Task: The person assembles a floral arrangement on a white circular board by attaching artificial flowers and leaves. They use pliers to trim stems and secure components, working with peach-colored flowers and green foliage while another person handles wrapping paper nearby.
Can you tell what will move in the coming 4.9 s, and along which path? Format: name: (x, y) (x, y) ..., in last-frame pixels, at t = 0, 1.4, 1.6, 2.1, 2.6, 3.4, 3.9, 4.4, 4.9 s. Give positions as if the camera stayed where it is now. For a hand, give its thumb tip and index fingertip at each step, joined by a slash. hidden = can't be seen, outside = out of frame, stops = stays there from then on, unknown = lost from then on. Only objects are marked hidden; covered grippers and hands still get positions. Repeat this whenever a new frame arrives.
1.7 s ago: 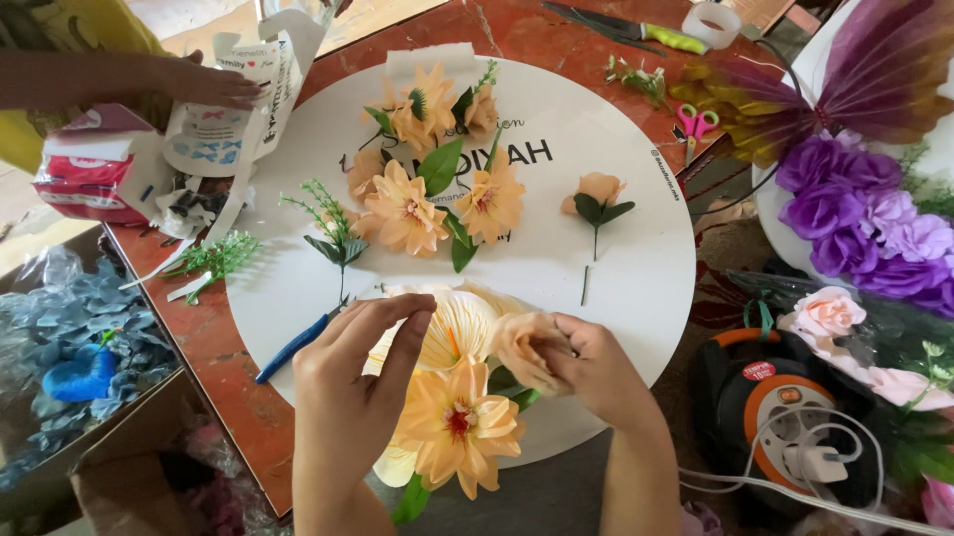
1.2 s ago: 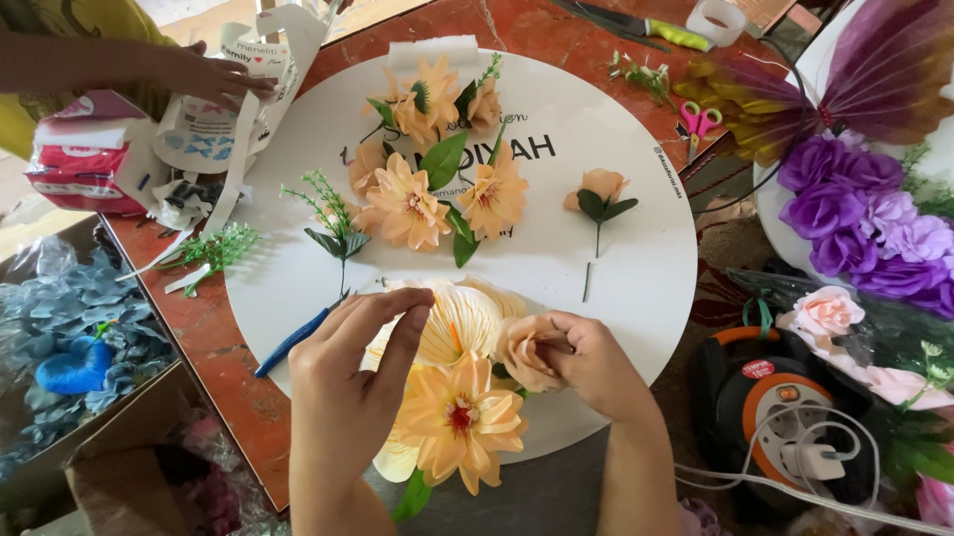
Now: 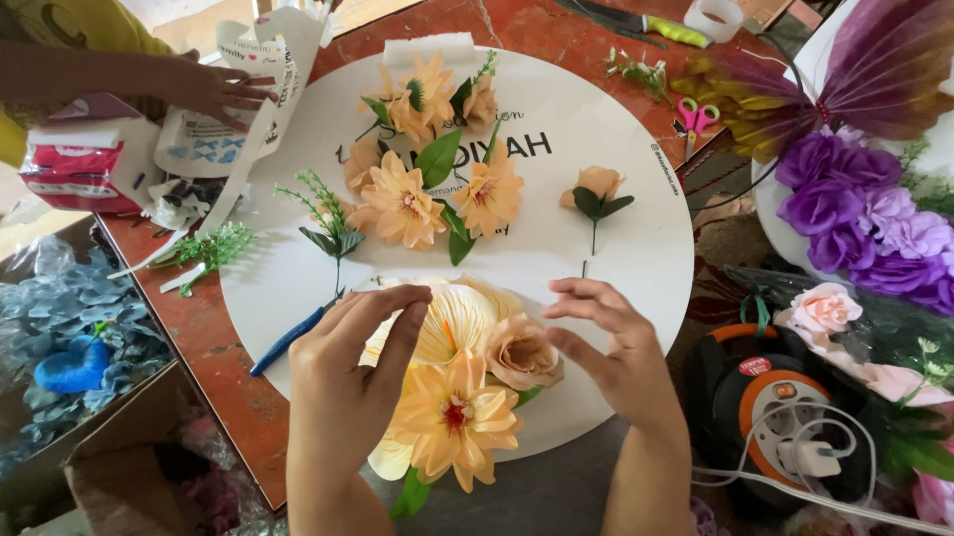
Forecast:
large peach artificial rose: (522, 353) (618, 328) (617, 339) (675, 342) (657, 321) (666, 353) (722, 397) (740, 444) (735, 441)
dark green leaf cluster: hidden (571, 320) (556, 321) (558, 343) (535, 339) (525, 334) stops
blue-handled cutting pliers: (300, 333) (300, 333) (300, 333) (300, 333) (300, 333) (307, 315) (668, 386) (679, 404) (769, 377)
left hand: (417, 311)/(425, 304) (546, 333)/(551, 324) (537, 330)/(546, 325) (542, 345)/(540, 349) (518, 324)/(506, 335) (313, 348)/(306, 348) (583, 469)/(591, 344) (598, 484)/(585, 344) (581, 447)/(608, 337)
right hand: (549, 336)/(542, 317) (605, 327)/(588, 294) (607, 328)/(603, 298) (703, 333)/(651, 302) (655, 309)/(634, 291) (699, 349)/(644, 312) (762, 381)/(691, 346) (765, 422)/(726, 385) (743, 413)/(710, 374)

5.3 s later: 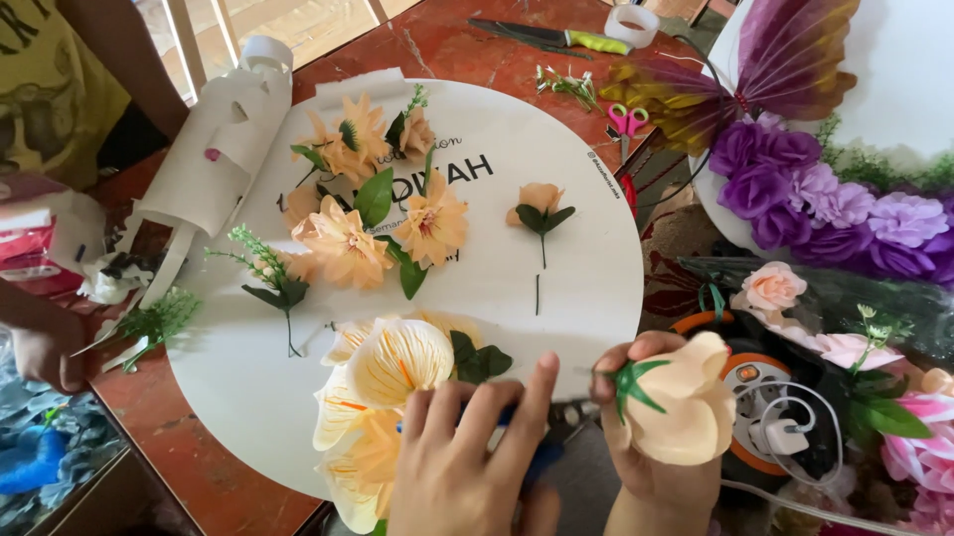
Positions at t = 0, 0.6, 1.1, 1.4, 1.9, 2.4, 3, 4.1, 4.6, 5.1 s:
large peach artificial rose: (674, 400) (668, 429) (660, 400) (663, 400) (640, 445) (615, 445) (677, 469) (595, 323) (572, 323) (563, 348)
blue-handled cutting pliers: (543, 433) (528, 439) (511, 425) (511, 422) (472, 442) (466, 426) (518, 436) (484, 358) (497, 350) (503, 356)
left hand: (533, 473)/(552, 355) (513, 474)/(534, 368) (498, 446)/(530, 364) (513, 448)/(525, 358) (550, 435)/(491, 423) (521, 409)/(478, 403) (565, 505)/(517, 356) (480, 399)/(481, 324) (500, 399)/(494, 314) (510, 406)/(503, 314)
right hand: (713, 390)/(637, 357) (706, 392)/(637, 378) (687, 360)/(611, 365) (681, 365)/(612, 367) (652, 414)/(607, 390) (584, 429)/(591, 380) (674, 427)/(654, 392) (612, 305)/(580, 280) (555, 310)/(553, 292) (544, 350)/(560, 318)

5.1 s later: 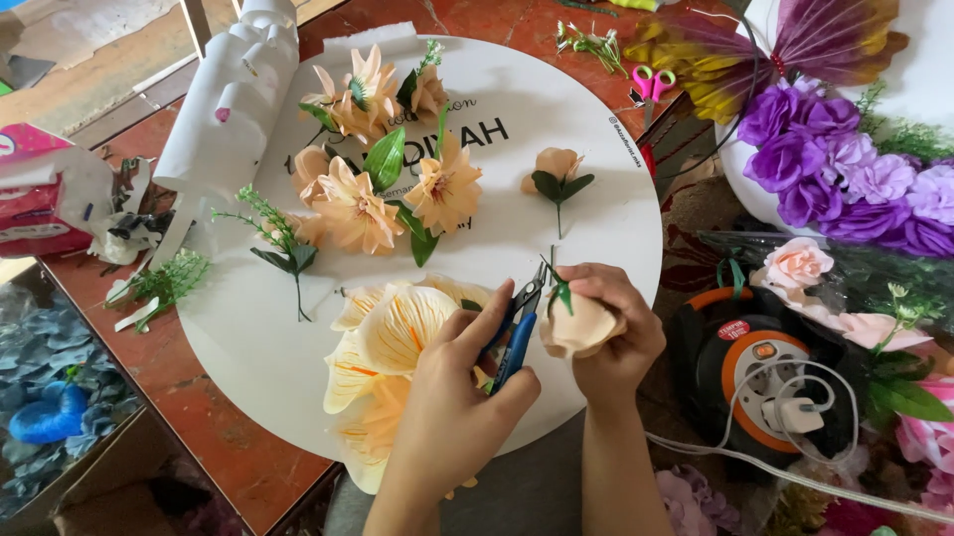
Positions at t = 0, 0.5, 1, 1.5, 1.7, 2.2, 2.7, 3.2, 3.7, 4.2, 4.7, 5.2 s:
large peach artificial rose: (578, 320) (561, 325) (549, 327) (543, 327) (539, 324) (595, 317) (600, 304) (596, 280) (555, 292) (515, 313) (608, 294) (554, 293)
dark green leaf cluster: (471, 308) (471, 308) (471, 308) (471, 308) (471, 308) (471, 308) (471, 308) (471, 308) (471, 308) (471, 308) (522, 327) (508, 276)
blue-handled cutting pliers: (516, 326) (520, 321) (515, 320) (512, 315) (512, 314) (487, 305) (326, 300) (333, 305) (279, 328) (262, 339) stops
left hand: (520, 378)/(516, 283) (527, 371)/(511, 280) (519, 369)/(506, 282) (522, 364)/(502, 285) (522, 357)/(500, 283) (502, 335)/(514, 270) (347, 329)/(307, 266) (367, 333)/(316, 261) (302, 348)/(266, 308) (335, 302)/(297, 259) (502, 356)/(538, 284) (450, 326)/(458, 278)
right hand: (558, 321)/(576, 289) (555, 305)/(555, 291) (538, 306)/(539, 291) (528, 302)/(527, 289) (529, 300)/(525, 286) (579, 290)/(594, 287) (592, 293)/(587, 270) (597, 281)/(578, 253) (558, 278)/(534, 270) (524, 293)/(493, 289) (612, 256)/(568, 291) (559, 276)/(532, 264)

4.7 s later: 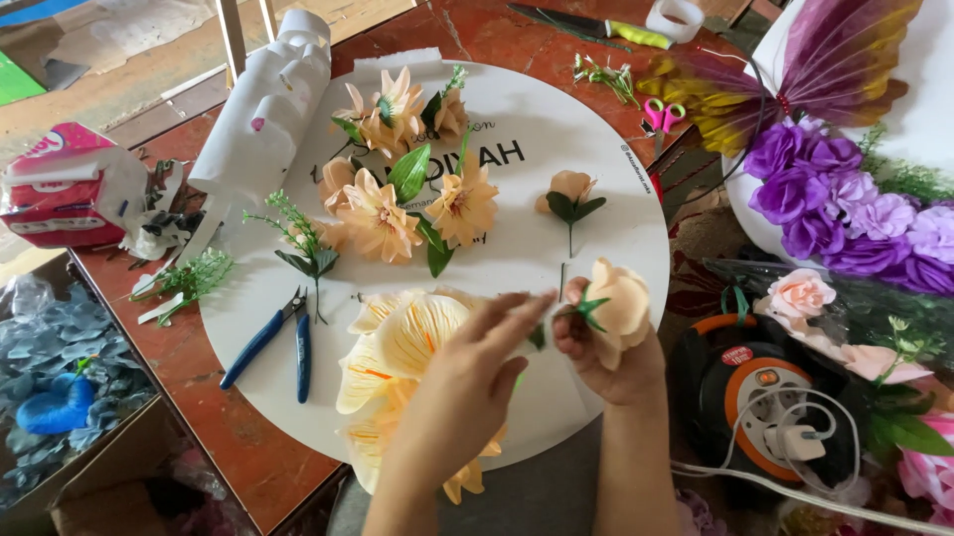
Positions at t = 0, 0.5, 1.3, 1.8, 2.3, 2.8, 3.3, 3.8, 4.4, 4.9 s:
large peach artificial rose: (616, 310) (562, 307) (574, 286) (562, 286) (594, 291) (567, 328) (558, 334) (553, 335) (546, 337) (543, 336)
dark green leaf cluster: (535, 333) (529, 282) (529, 282) (529, 282) (529, 282) (484, 300) (492, 300) (484, 298) stops
left hand: (513, 362)/(552, 294) (465, 330)/(475, 286) (465, 331)/(474, 287) (467, 330)/(473, 286) (477, 307)/(461, 270) (480, 304)/(480, 292) (482, 305)/(485, 292) (474, 301)/(485, 305) stops
right hand: (620, 273)/(577, 305) (568, 290)/(542, 279) (579, 279)/(560, 259) (563, 281)/(546, 263) (606, 278)/(581, 268) (570, 313)/(545, 301) (534, 331)/(537, 303) (530, 333)/(535, 304) (532, 333)/(529, 304) (531, 327)/(525, 304)

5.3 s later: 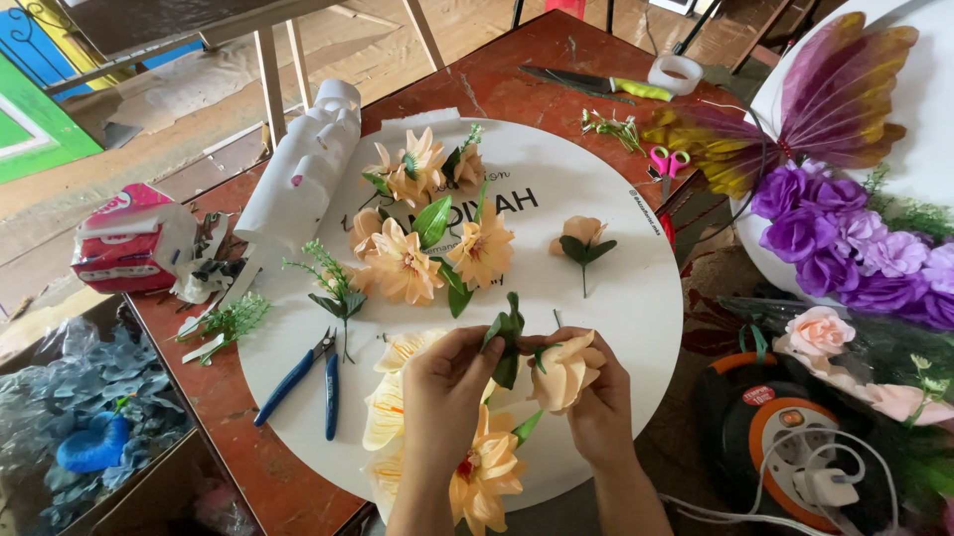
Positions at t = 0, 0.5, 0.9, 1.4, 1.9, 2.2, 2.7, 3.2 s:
large peach artificial rose: (565, 372) (562, 375) (561, 374) (563, 370) (555, 384) (551, 396) (568, 400) (576, 398)
dark green leaf cluster: (507, 338) (505, 339) (503, 340) (518, 341) (505, 352) (504, 355) (516, 364) (522, 379)
left hand: (497, 343)/(506, 337) (496, 345)/(507, 337) (496, 345)/(509, 339) (500, 360)/(514, 344) (486, 347)/(498, 330) (491, 351)/(504, 343) (494, 376)/(510, 364) (503, 386)/(518, 378)
right hand: (552, 369)/(546, 342) (553, 368)/(540, 344) (552, 366)/(542, 345) (552, 364)/(544, 345) (542, 374)/(533, 350) (536, 383)/(534, 357) (551, 385)/(541, 363) (557, 376)/(542, 376)

